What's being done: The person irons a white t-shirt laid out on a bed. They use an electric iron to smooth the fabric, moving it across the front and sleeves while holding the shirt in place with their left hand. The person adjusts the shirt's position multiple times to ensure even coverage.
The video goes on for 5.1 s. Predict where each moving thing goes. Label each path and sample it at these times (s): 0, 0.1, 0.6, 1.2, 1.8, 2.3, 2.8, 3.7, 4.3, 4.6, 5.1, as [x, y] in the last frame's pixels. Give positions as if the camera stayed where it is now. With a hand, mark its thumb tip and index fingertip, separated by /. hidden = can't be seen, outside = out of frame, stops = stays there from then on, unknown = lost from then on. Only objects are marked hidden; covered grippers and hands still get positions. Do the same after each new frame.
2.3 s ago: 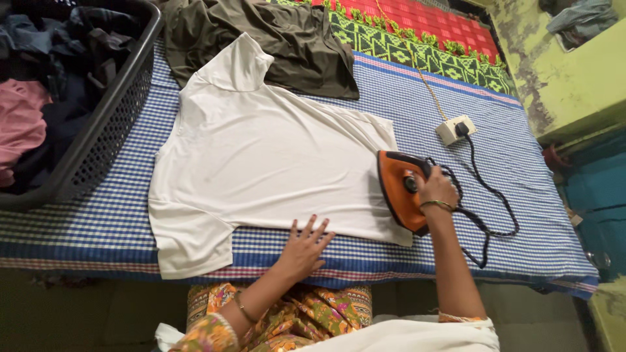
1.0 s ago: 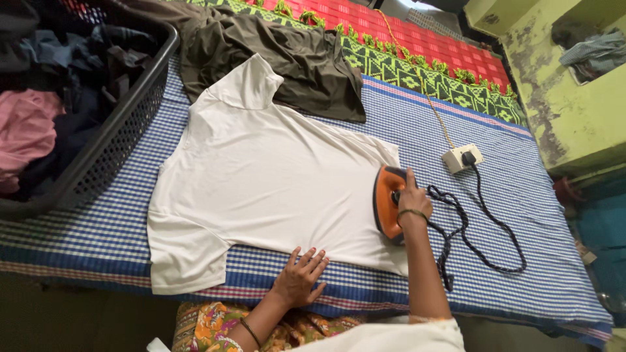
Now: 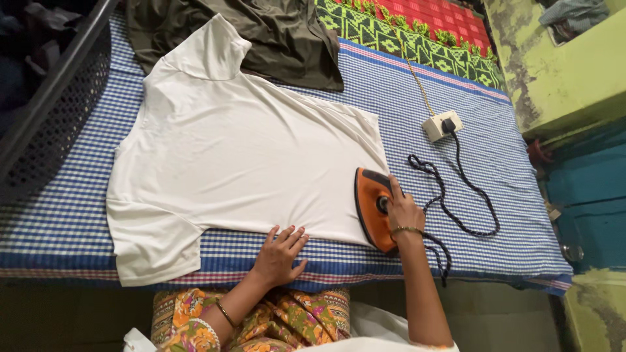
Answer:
orange and black electric iron: [377, 208] [379, 214] [374, 213] [373, 210] [372, 206] [373, 207] [373, 207] [377, 206] [379, 204] [362, 192] [358, 159]
white t-shirt: [240, 158] [240, 158] [224, 157] [218, 160] [217, 158] [220, 154] [218, 157] [231, 158] stops
left hand: [305, 262]/[304, 236] [310, 252]/[305, 233] [358, 140]/[361, 141] [362, 125]/[365, 117] [360, 144]/[359, 123] [353, 139]/[364, 115] [370, 151]/[378, 124] [345, 267]/[348, 239] [358, 277]/[363, 243] [357, 278]/[363, 242] [352, 263]/[362, 243]
right hand: [388, 199]/[393, 174] [391, 208]/[396, 182] [386, 208]/[392, 183] [383, 210]/[390, 181] [383, 209]/[388, 180] [382, 208]/[388, 180] [384, 208]/[389, 179] [386, 201]/[393, 174] [389, 193]/[395, 167] [372, 180]/[374, 154] [370, 143]/[373, 121]

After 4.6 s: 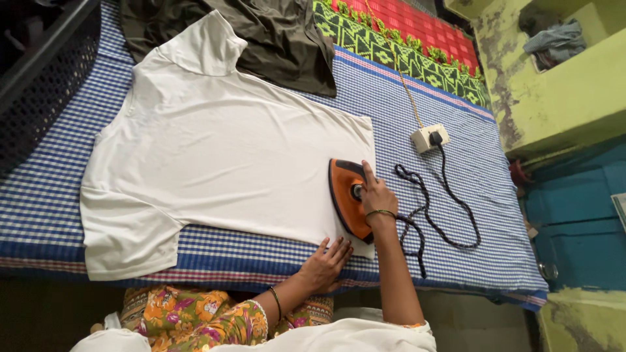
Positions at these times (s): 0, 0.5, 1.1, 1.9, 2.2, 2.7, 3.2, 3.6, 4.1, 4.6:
orange and black electric iron: [351, 197] [350, 165] [364, 187] [363, 153] [368, 189] [364, 172] [358, 180] [370, 212] [329, 171] [344, 201]
black braided power cord: [431, 217] [429, 214] [429, 210] stops
left hand: [341, 284]/[349, 247] [337, 268]/[348, 248] [339, 282]/[348, 247] [344, 258]/[351, 244] [342, 279]/[349, 245] [340, 279]/[347, 247] [343, 281]/[349, 245] [344, 280]/[346, 246] [343, 277]/[346, 247] [343, 269]/[344, 248]
right hand: [362, 186]/[365, 160] [362, 149]/[366, 128] [372, 172]/[382, 152] [368, 138]/[381, 120] [376, 178]/[386, 155] [371, 158]/[381, 137] [364, 167]/[373, 144] [378, 204]/[382, 179] [335, 162]/[336, 133] [351, 194]/[352, 173]

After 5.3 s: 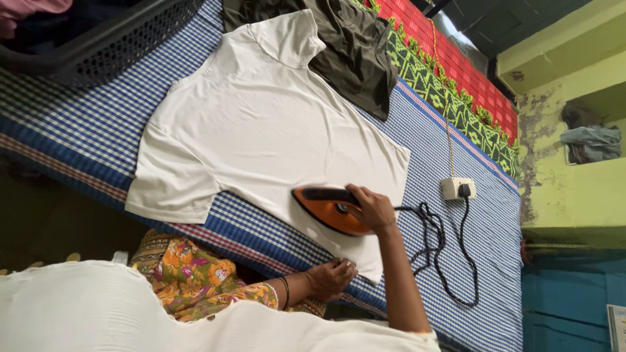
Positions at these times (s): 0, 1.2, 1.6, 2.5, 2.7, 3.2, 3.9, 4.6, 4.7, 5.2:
orange and black electric iron: [335, 209] [318, 188] [292, 170] [294, 171] [299, 174] [299, 174] [299, 174] [299, 174] [299, 174] [293, 177]
black braided power cord: [440, 254] [428, 248] [424, 242] [426, 245] [429, 245] [432, 244] [425, 228] [403, 224] [403, 224] [397, 222]
left hand: [342, 294]/[351, 269] [339, 296]/[352, 271] [336, 291]/[341, 275] [244, 232]/[251, 198] [244, 231]/[250, 197] [242, 231]/[249, 197] [243, 232]/[249, 197] [242, 234]/[249, 198] [243, 234]/[250, 198] [242, 238]/[243, 193]
right hand: [343, 204]/[348, 186] [321, 180]/[329, 163] [295, 164]/[299, 135] [304, 170]/[311, 141] [382, 191]/[391, 185] [392, 235]/[393, 245] [395, 196]/[393, 194] [360, 153]/[363, 141] [317, 165]/[321, 146] [287, 169]/[304, 154]

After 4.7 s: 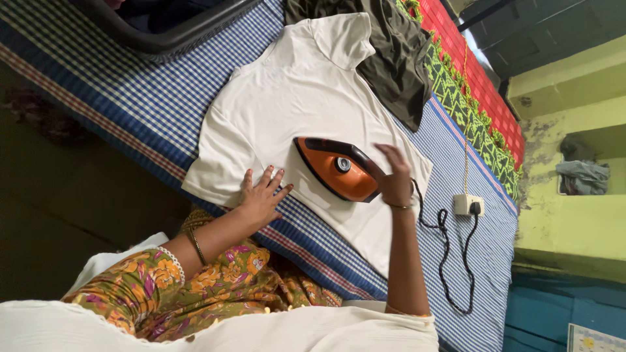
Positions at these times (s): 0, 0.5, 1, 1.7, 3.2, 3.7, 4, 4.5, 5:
orange and black electric iron: [339, 169] [334, 170] [317, 137] [337, 160] [333, 105] [342, 140] [342, 121] [348, 120] [381, 161]
black braided power cord: [443, 232] [436, 230] [435, 224] [446, 224] [461, 223] [458, 225] [459, 227] [459, 231] [450, 237]
left hand: [282, 218]/[291, 185] [279, 222]/[285, 178] [281, 221]/[286, 180] [278, 219]/[284, 178] [269, 221]/[274, 183] stops
right hand: [368, 164]/[376, 147] [336, 163]/[353, 150] [319, 125]/[340, 119] [345, 155]/[360, 138] [343, 88]/[359, 89] [357, 129]/[373, 124] [355, 105]/[371, 108] [362, 105]/[376, 111] [398, 150]/[413, 157]

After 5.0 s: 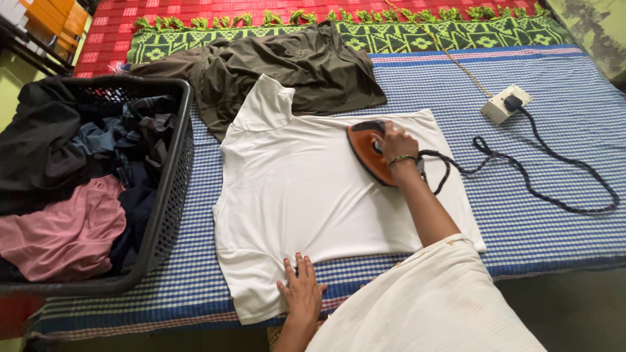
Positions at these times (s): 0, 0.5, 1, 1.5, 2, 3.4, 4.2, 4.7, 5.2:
orange and black electric iron: [375, 151] [386, 161] [409, 183] [417, 148] [429, 174] [440, 180] [465, 218] [495, 219] [601, 200]
black braided power cord: [492, 156] [501, 154] [504, 155] [507, 157] [510, 156] [518, 165] [523, 171] [529, 179] [523, 169]
right hand: [373, 135]/[391, 127] [385, 148]/[402, 137] [409, 165]/[430, 161] [416, 126]/[437, 129] [433, 154]/[454, 156] [443, 161]/[466, 158] [473, 200]/[498, 198] [514, 210]/[529, 209] [597, 223]/[624, 211]

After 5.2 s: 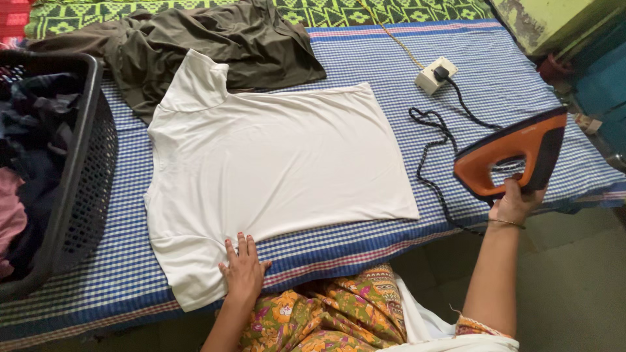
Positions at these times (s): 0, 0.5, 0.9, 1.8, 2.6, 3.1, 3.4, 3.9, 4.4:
orange and black electric iron: [511, 158] [494, 159] [493, 156] [489, 150] [488, 156] stops
right hand: [508, 179]/[528, 167] [487, 176]/[519, 170] [483, 171]/[511, 162] [475, 166]/[502, 165] [476, 169]/[486, 168] [475, 173]/[490, 168] [476, 174]/[492, 169] [476, 171]/[515, 167] [487, 180]/[550, 189]

